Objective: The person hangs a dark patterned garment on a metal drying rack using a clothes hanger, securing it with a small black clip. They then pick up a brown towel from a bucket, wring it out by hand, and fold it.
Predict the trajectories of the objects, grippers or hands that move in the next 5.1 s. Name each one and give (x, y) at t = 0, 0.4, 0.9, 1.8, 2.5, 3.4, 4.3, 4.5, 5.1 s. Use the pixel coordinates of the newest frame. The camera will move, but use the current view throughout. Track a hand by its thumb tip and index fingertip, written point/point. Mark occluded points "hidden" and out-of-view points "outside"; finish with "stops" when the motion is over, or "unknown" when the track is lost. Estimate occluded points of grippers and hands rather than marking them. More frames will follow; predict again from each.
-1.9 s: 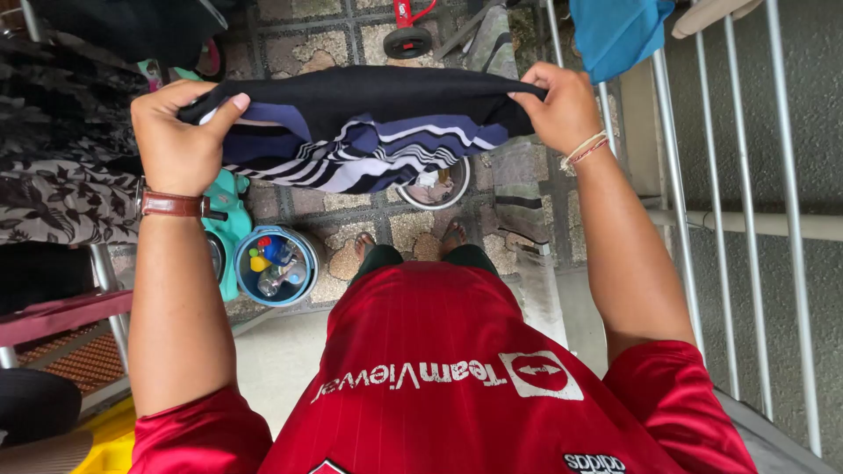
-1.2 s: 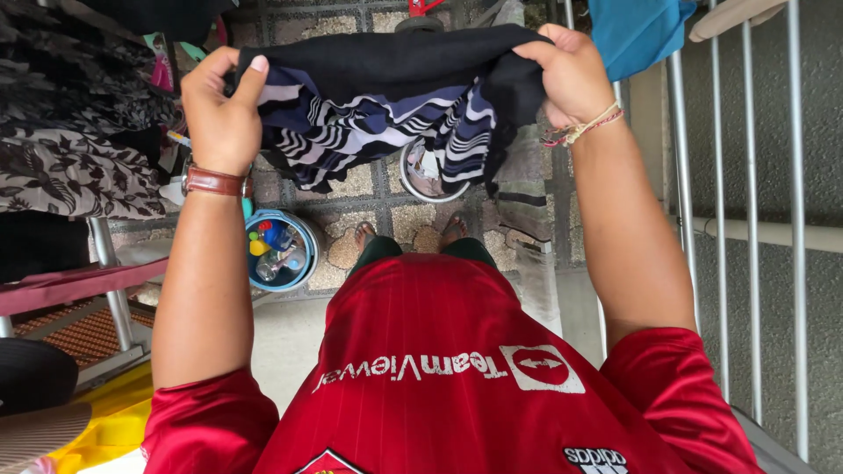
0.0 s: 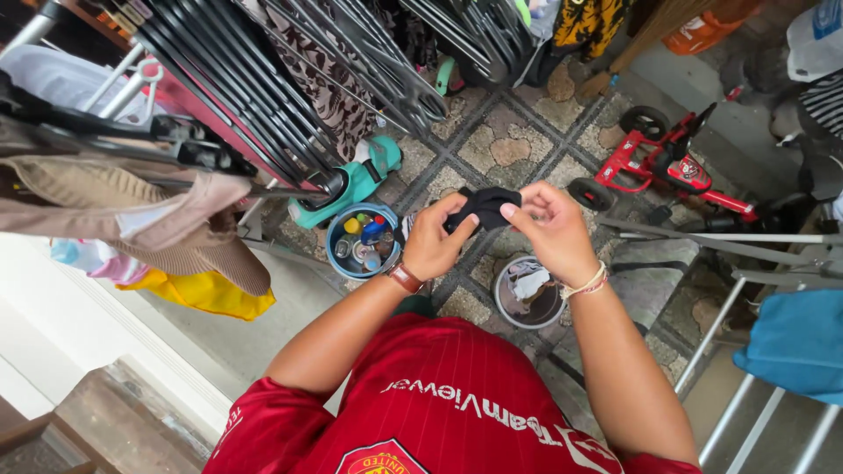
black, purple and white striped cardigan: (487, 208) (442, 178) (439, 179) (511, 177) (656, 239) (736, 294) (696, 273) (694, 276) (764, 346)
black plastic clothes hanger: hidden hidden outside (608, 196) (670, 304) (669, 309) (704, 293) (703, 295) (787, 338)
left hand: (473, 216)/(470, 214) (430, 187)/(423, 191) (426, 176)/(422, 174) (488, 149)/(489, 161) (677, 197)/(679, 193) (776, 258)/(782, 246) (711, 381)/(725, 379) (690, 375)/(693, 366) (809, 355)/(784, 318)
right hand: (506, 210)/(514, 205) (448, 51)/(484, 49) (431, 33)/(440, 28) (685, 319)/(685, 313) (724, 412)/(724, 404) (662, 356)/(662, 338) (654, 319)/(726, 317) (675, 317)/(685, 306) (751, 378)/(752, 377)

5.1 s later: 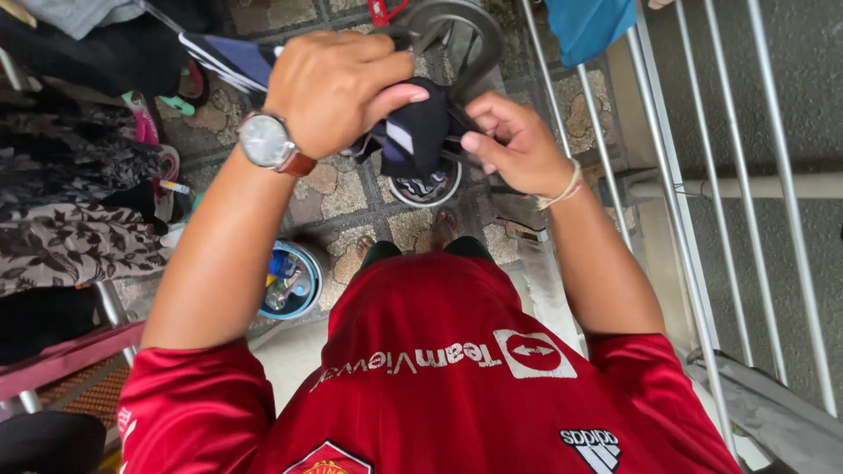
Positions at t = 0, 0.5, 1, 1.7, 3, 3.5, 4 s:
black, purple and white striped cardigan: (402, 125) (401, 134) (427, 92) (532, 7) (557, 66) (572, 56) (570, 65)
black plastic clothes hanger: (428, 86) (453, 113) (394, 59) outside (564, 42) (574, 43) (566, 54)
left hand: (428, 95)/(389, 82) (430, 82)/(401, 76) (371, 42)/(348, 42) outside (530, 9)/(552, 19) (529, 21)/(524, 63) (559, 58)/outside
right hand: (463, 138)/(470, 132) (435, 146)/(437, 100) (554, 81)/(579, 85) (513, 17)/(515, 34) (648, 59)/(668, 53) (603, 30)/(597, 23) (645, 68)/(680, 14)

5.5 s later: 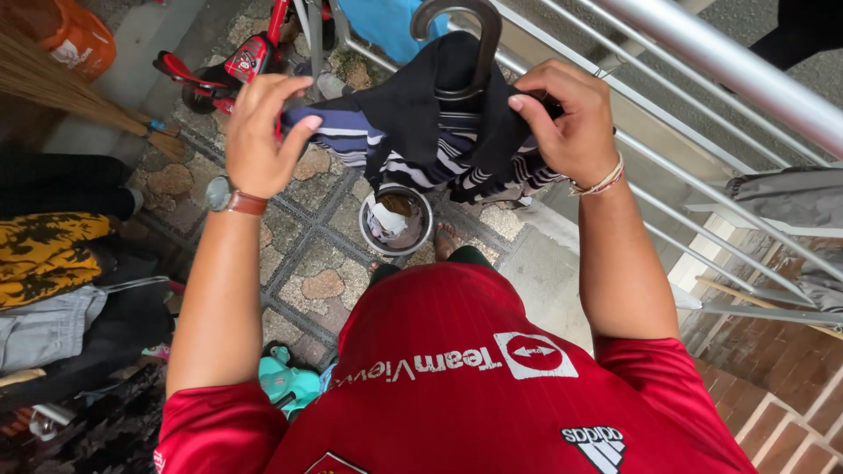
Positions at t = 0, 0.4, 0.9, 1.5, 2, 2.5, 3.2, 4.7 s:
black, purple and white striped cardigan: (428, 132) (451, 118) (478, 115) (463, 119) (474, 118) (481, 104) (446, 136) (460, 130)
black plastic clothes hanger: (458, 95) (487, 87) (523, 57) (503, 71) (479, 88) stops
left hand: (316, 116)/(308, 82) (383, 85)/(377, 63) (423, 16)/outside (423, 16)/outside (424, 58)/(413, 18) (384, 107)/(379, 88) (335, 123)/(343, 95) (382, 131)/(382, 128)
right hand: (511, 92)/(516, 97) (541, 100)/(547, 106) (585, 103)/(579, 83) (544, 131)/(541, 104) (540, 191)/(540, 176) (491, 209)/(523, 202) (477, 216)/(476, 212) (467, 196)/(470, 201)

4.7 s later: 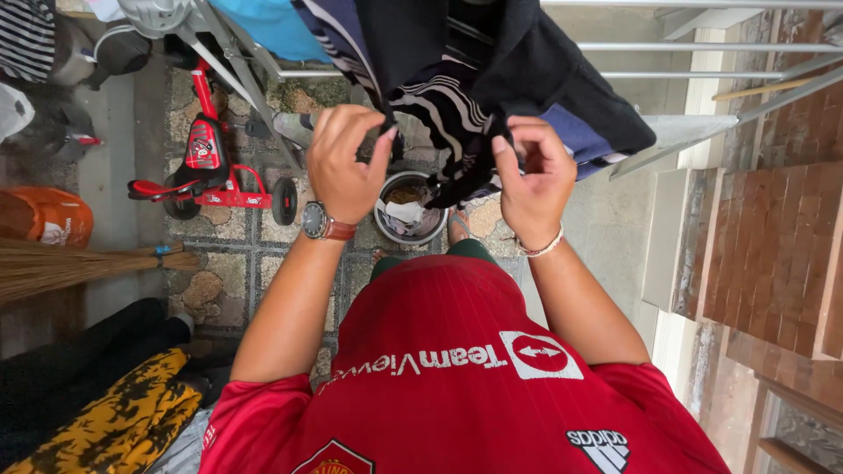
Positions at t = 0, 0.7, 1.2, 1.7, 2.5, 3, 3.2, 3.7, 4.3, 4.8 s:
black, purple and white striped cardigan: (461, 79) (469, 83) (474, 86) (482, 83) stops
left hand: (388, 125)/(386, 122) (433, 141)/(430, 138) (437, 137)/(439, 135) (445, 140)/(452, 127) (432, 129)/(442, 124) (434, 130)/(436, 135) (429, 128)/(434, 130) (427, 120)/(432, 117) (430, 122)/(435, 113) (423, 112)/(427, 108)
right hand: (500, 136)/(505, 140) (453, 147)/(456, 140) (464, 144)/(457, 137) (459, 140)/(461, 135) (452, 134)/(454, 136) (460, 133)/(463, 136) (451, 131)/(456, 134) (450, 128)/(453, 135) (453, 123)/(456, 127) (452, 117)/(453, 113)

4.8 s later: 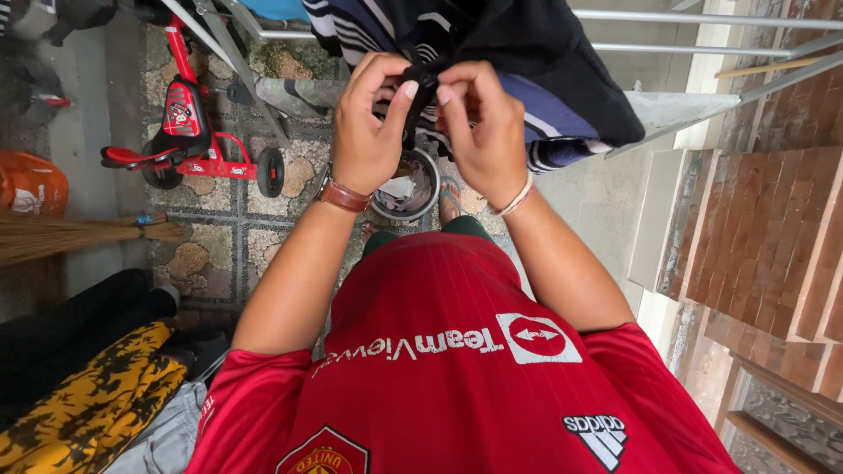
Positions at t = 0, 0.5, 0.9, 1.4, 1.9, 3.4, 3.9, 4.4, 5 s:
black, purple and white striped cardigan: (474, 50) (468, 62) (467, 64) (471, 65) (468, 74) (474, 81) stops
left hand: (411, 82)/(416, 78) (405, 92)/(406, 91) (409, 102)/(390, 58) (394, 76)/(393, 72) (389, 122)/(389, 105) (408, 129)/(406, 127) stops
right hand: (443, 89)/(444, 84) (414, 112)/(442, 97) (436, 109)/(439, 109) (446, 115)/(439, 102) (439, 126)/(443, 137) (426, 130)/(453, 126) (425, 129)/(448, 121) (427, 130)/(449, 118) (424, 129)/(446, 127)

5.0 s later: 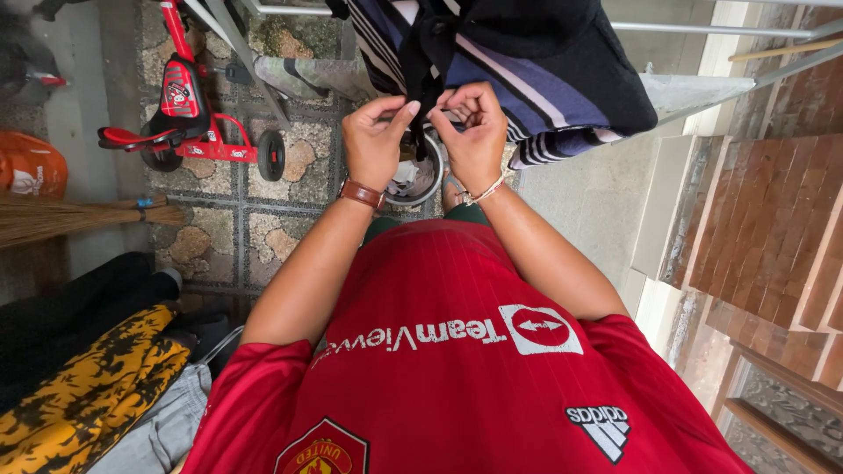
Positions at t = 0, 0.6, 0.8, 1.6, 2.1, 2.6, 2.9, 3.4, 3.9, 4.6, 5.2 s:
left hand: (415, 104)/(409, 103) (418, 101)/(420, 104) (416, 98)/(418, 99) (408, 103)/(408, 105) (422, 101)/(417, 94) (426, 123)/(405, 90) (407, 126)/(404, 104) (415, 139)/(406, 120) (413, 136)/(410, 120) (403, 130)/(398, 127) (412, 148)/(406, 134)
right hand: (430, 109)/(453, 106) (429, 102)/(444, 106) (432, 103)/(440, 102) (422, 114)/(427, 107) (419, 112)/(433, 95) (424, 105)/(425, 100) (422, 111)/(425, 110) (396, 88)/(438, 85) (456, 50)/(455, 37) (438, 107)/(445, 100) (412, 146)/(424, 135)

